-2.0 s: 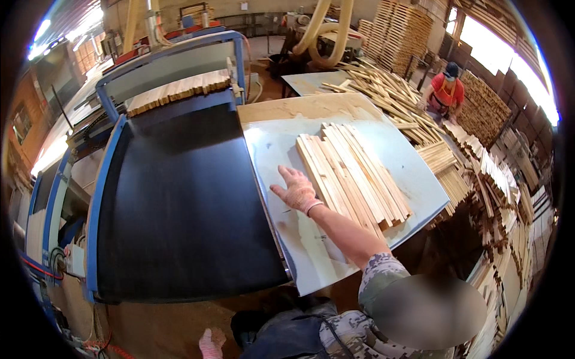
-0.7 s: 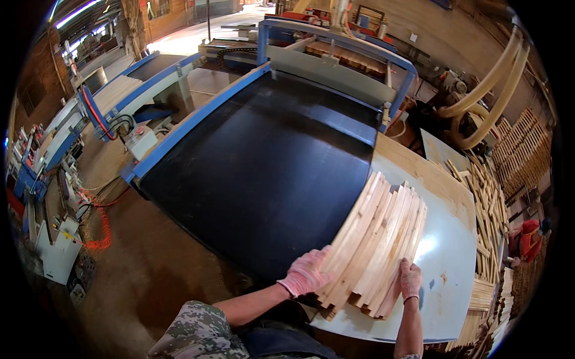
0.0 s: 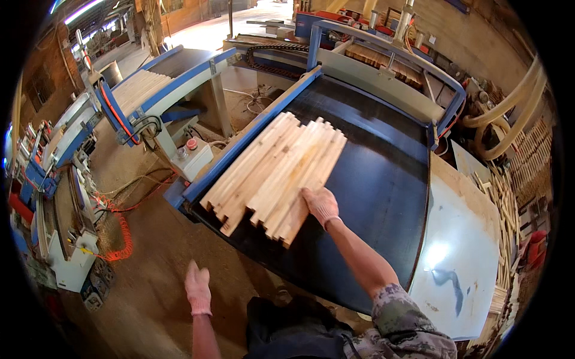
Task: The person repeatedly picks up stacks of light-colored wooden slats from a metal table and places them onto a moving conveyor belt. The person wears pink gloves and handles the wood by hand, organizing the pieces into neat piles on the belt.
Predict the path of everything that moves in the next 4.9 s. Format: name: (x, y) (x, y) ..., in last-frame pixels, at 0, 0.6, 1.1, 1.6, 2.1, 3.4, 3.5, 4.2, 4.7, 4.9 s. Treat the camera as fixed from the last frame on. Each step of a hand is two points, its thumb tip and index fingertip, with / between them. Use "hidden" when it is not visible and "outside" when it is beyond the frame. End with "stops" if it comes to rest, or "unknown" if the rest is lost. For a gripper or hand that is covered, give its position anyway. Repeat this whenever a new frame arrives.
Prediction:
bundle of light wooden slats: (274, 177) (280, 167) stops
left hand: (206, 272)/(198, 262) (270, 297)/(266, 301) (335, 311)/(329, 312) (374, 339)/(368, 334) outside unknown
right hand: (306, 190)/(314, 197) (312, 304)/(317, 302) outside outside outside unknown

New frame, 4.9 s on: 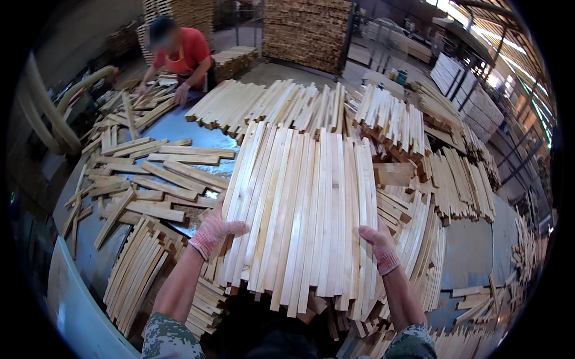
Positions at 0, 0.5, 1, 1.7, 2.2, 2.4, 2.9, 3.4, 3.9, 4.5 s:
wide bundle of light wooden slats: (299, 215) (193, 268) outside hidden hidden hidden hidden hidden hidden hidden
left hand: (247, 229)/(236, 197) (163, 314)/(138, 276) outside unknown
right hand: (361, 228)/(361, 213) (284, 266)/(277, 235) (150, 358)/(139, 337) outside/(105, 358) unknown

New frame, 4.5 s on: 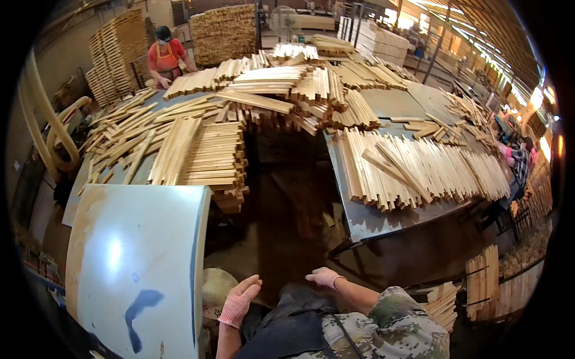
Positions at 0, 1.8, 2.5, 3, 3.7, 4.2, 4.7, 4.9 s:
bundle of light wooden slats: (265, 83) (270, 46) (272, 48) (265, 51) (263, 57) (265, 58) stops
left hand: (256, 287)/(256, 278) (267, 118)/(267, 122) (269, 102)/(269, 112) (262, 96)/(265, 107) (259, 103)/(262, 115) (267, 96)/(265, 105) (268, 100)/(264, 109) (271, 96)/(266, 105)
right hand: (306, 279)/(313, 282) (289, 66)/(291, 62) (294, 70)/(299, 69) (291, 69)/(298, 72) (295, 77)/(303, 80) (294, 78)/(299, 81) (298, 79)/(297, 81) (301, 80)/(300, 82)

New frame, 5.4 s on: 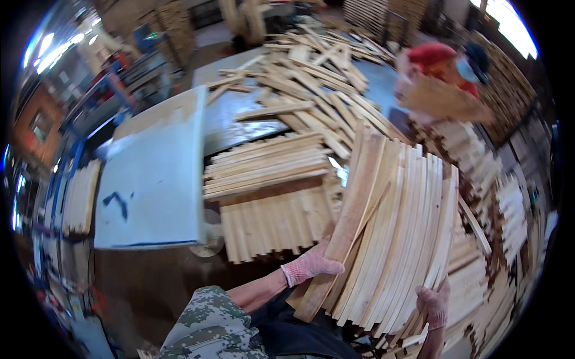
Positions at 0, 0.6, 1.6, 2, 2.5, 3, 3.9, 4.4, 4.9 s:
bundle of light wooden slats: (386, 232) (168, 215) (131, 187) (133, 185) (130, 185) (134, 181) stops
small bunch of wooden slats: hidden hidden hidden hidden hidden (123, 186) (114, 192) (117, 191) (105, 136)
left hand: (344, 271)/(344, 238) (145, 247)/(151, 233) (118, 198)/(111, 190) (112, 196)/(115, 196) (112, 201)/(116, 193) (105, 223)/(109, 209) (77, 229)/(80, 226) (70, 228)/(70, 225) (60, 223)/(53, 222)
right hand: (420, 290)/(431, 269) (202, 240)/(209, 220) (141, 195)/(153, 186) (144, 192)/(161, 187) (117, 208)/(122, 194) (100, 231)/(111, 221) (94, 203)/(103, 200) (96, 201)/(104, 197) (102, 197)/(111, 193)

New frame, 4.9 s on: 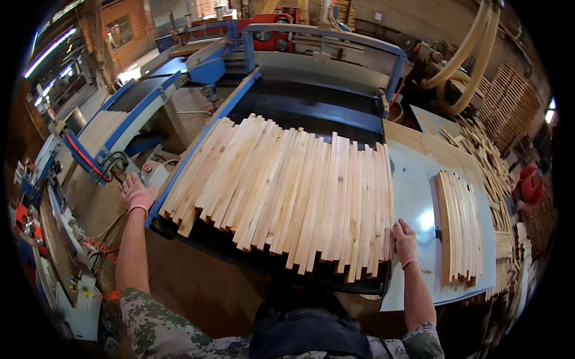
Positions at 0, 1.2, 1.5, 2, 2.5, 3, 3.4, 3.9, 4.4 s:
left hand: (154, 187)/(133, 172) (243, 323)/(240, 321) (243, 321)/(242, 319) (253, 311)/(255, 307) (255, 298)/(255, 301) (289, 172)/(287, 162) (300, 131)/(304, 121) (311, 113)/(310, 105) (295, 125)/(301, 128)

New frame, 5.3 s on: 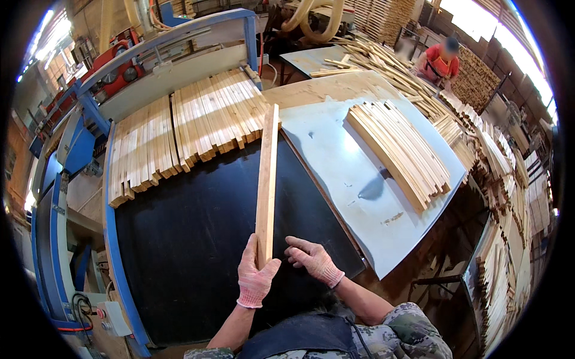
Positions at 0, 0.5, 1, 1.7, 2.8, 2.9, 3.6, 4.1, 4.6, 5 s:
bundle of light wooden slats: (399, 151) (399, 151) (399, 151) (399, 151) (399, 151) (399, 151) (381, 160) (356, 177) stops
single wooden slat: (267, 184) (326, 188) (428, 141) hidden hidden hidden hidden hidden hidden hidden
left hand: (277, 261)/(254, 237) (279, 267)/(269, 251) (300, 280)/(291, 266) (335, 279)/(326, 266) (346, 293)/(341, 278) (356, 275)/(349, 259) (372, 221)/(355, 207) (360, 208)/(332, 198) (359, 205)/(332, 194) (358, 203)/(333, 193)
right hand: (291, 250)/(288, 239) (319, 240)/(315, 231) (302, 184)/(294, 182) (359, 244)/(344, 236) (390, 233)/(379, 218) (406, 208)/(398, 189) (412, 138)/(416, 146) (393, 164)/(397, 168) (394, 159)/(393, 160) (394, 156)/(391, 163)

